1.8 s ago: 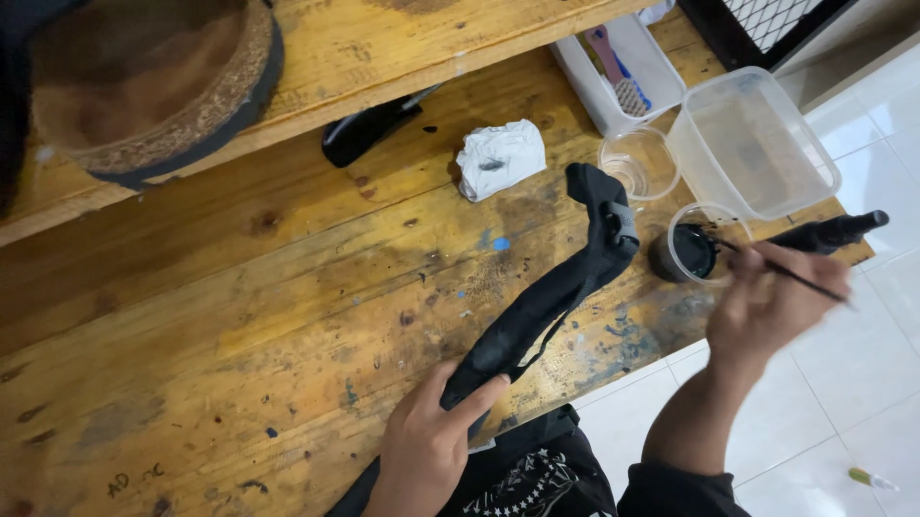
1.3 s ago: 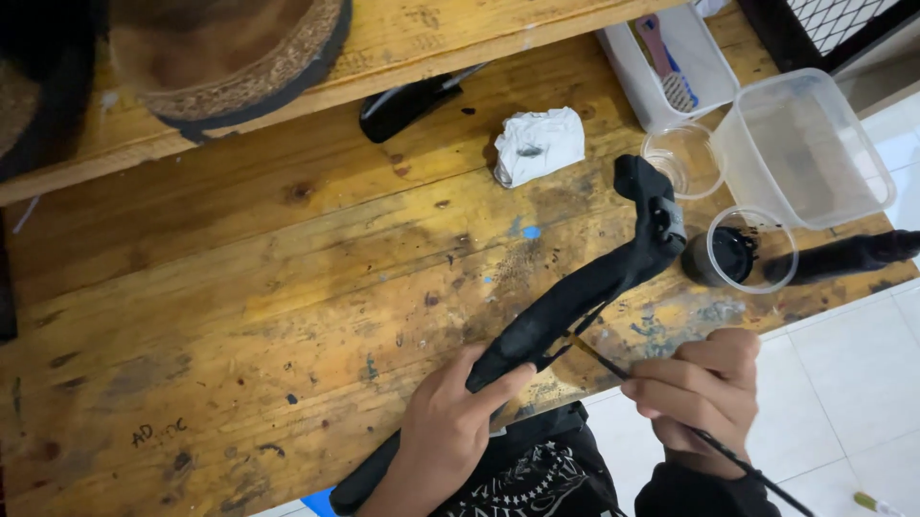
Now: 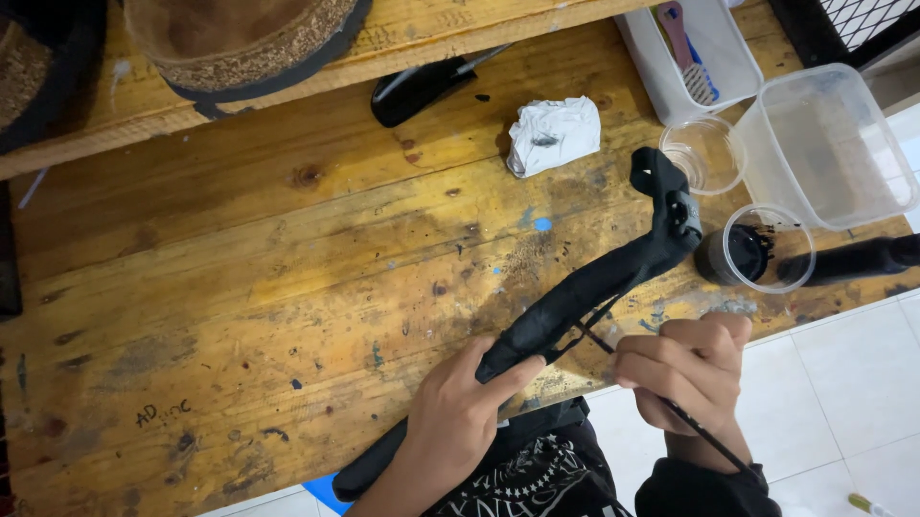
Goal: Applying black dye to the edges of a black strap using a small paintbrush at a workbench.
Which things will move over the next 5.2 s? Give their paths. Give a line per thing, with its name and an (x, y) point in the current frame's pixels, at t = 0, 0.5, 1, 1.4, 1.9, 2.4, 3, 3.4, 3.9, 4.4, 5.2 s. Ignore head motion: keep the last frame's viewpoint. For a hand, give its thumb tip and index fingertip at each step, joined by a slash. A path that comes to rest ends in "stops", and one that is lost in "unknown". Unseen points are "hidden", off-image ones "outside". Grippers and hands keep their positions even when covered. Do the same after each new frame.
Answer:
black padded strap with buckle: (546, 319) (547, 319) (547, 319) (545, 320) (547, 321) (547, 321) (553, 322) (555, 326) (559, 316) (565, 316) (568, 333)
small black paintbrush: (666, 399) (692, 405) (667, 399) (647, 402) (676, 394) (689, 398) (684, 401) (892, 329) (844, 267) (832, 259) (728, 429)
left hand: (494, 384)/(537, 356) (497, 388)/(538, 358) (491, 384)/(541, 360) (493, 381)/(543, 359) (489, 384)/(542, 363) (494, 384)/(543, 362) (496, 384)/(544, 363) (493, 392)/(547, 367) (494, 389)/(544, 363) (502, 391)/(549, 364) (506, 392)/(559, 373)
right hand: (634, 370)/(620, 366) (655, 373)/(634, 370) (661, 364)/(631, 364) (608, 380)/(599, 377) (642, 364)/(629, 361) (644, 374)/(633, 368) (657, 378)/(634, 373) outside/(895, 333) (828, 245)/(797, 247) (825, 245)/(804, 245) (689, 409)/(664, 399)

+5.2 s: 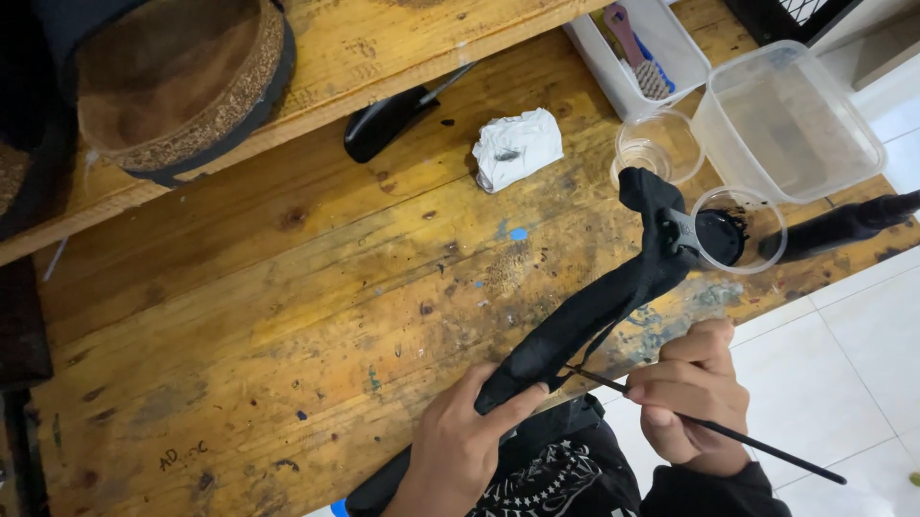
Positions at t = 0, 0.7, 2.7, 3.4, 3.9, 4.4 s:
small black paintbrush: (700, 421) (675, 439) (654, 450) (828, 271) (801, 252) (692, 436)
right hand: (659, 404)/(639, 396) (633, 418)/(619, 406) (630, 429)/(621, 421) (797, 242)/(781, 253) (783, 229)/(762, 240) (690, 428)/(663, 417)

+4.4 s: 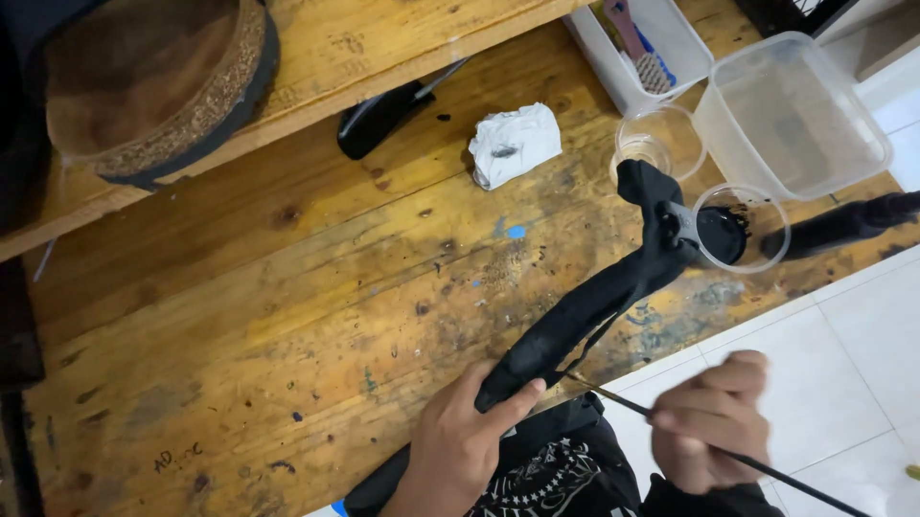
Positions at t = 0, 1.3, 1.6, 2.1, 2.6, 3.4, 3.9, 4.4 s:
black padded strap with buckle: (545, 340) (553, 343) (552, 343) (551, 343) (545, 338) (550, 318) (547, 321) (557, 326)
small black paintbrush: (697, 439) (664, 457) (665, 460) (659, 448) (860, 357) (780, 260) (840, 357) (643, 446)
left hand: (499, 402)/(542, 377) (507, 405)/(547, 382) (506, 405)/(547, 384) (505, 406)/(547, 383) (498, 405)/(542, 376) (494, 402)/(529, 364) (507, 406)/(496, 353) (512, 417)/(500, 362)
right hand: (695, 432)/(667, 420) (631, 436)/(617, 427) (640, 441)/(624, 433) (636, 424)/(623, 420) (852, 331)/(831, 337) (769, 239)/(751, 244) (815, 316)/(801, 314) (643, 441)/(620, 425)

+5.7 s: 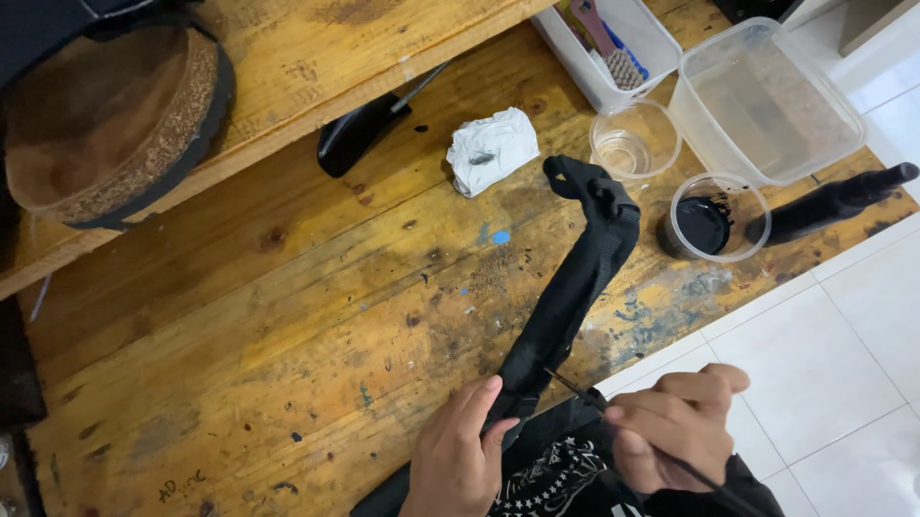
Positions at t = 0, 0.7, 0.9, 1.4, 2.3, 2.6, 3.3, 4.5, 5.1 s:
small black paintbrush: (650, 445) (632, 440) (643, 442) (649, 452) (673, 448) (659, 462) (642, 447) (874, 399) (766, 238)
left hand: (508, 425)/(495, 375) (515, 421)/(493, 380) (515, 421)/(494, 381) (516, 421)/(494, 383) (516, 427)/(501, 379) (519, 423)/(496, 382) (519, 425)/(499, 381) stops
right hand: (633, 430)/(616, 422) (631, 425)/(608, 423) (628, 419)/(613, 422) (637, 431)/(617, 429) (631, 432)/(612, 420) (635, 442)/(618, 438) (639, 438)/(622, 425) (820, 338)/(787, 345) (762, 219)/(746, 226)

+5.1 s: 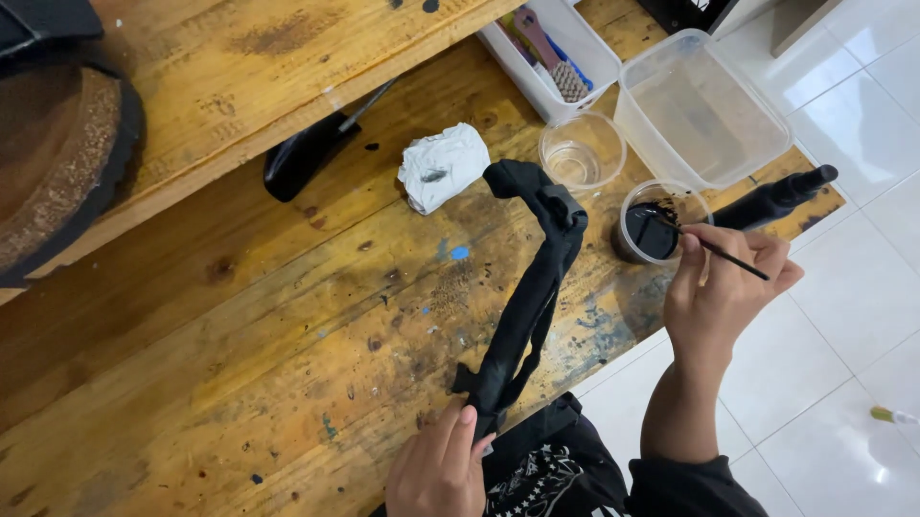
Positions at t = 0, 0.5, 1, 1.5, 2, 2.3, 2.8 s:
small black paintbrush: (704, 244) (710, 248) (605, 459) (606, 455) (611, 451) (614, 443) (618, 458)
left hand: (483, 437)/(467, 406) (492, 440)/(470, 410) (497, 436)/(475, 433) (501, 444)/(475, 433) (503, 444)/(472, 437) (503, 447)/(477, 447) (501, 445)/(471, 442)
right hand: (699, 227)/(686, 233) (703, 230)/(693, 232) (620, 452)/(607, 465) (617, 455)/(595, 449) (611, 441)/(596, 435) (617, 440)/(601, 428) (620, 449)/(599, 438)

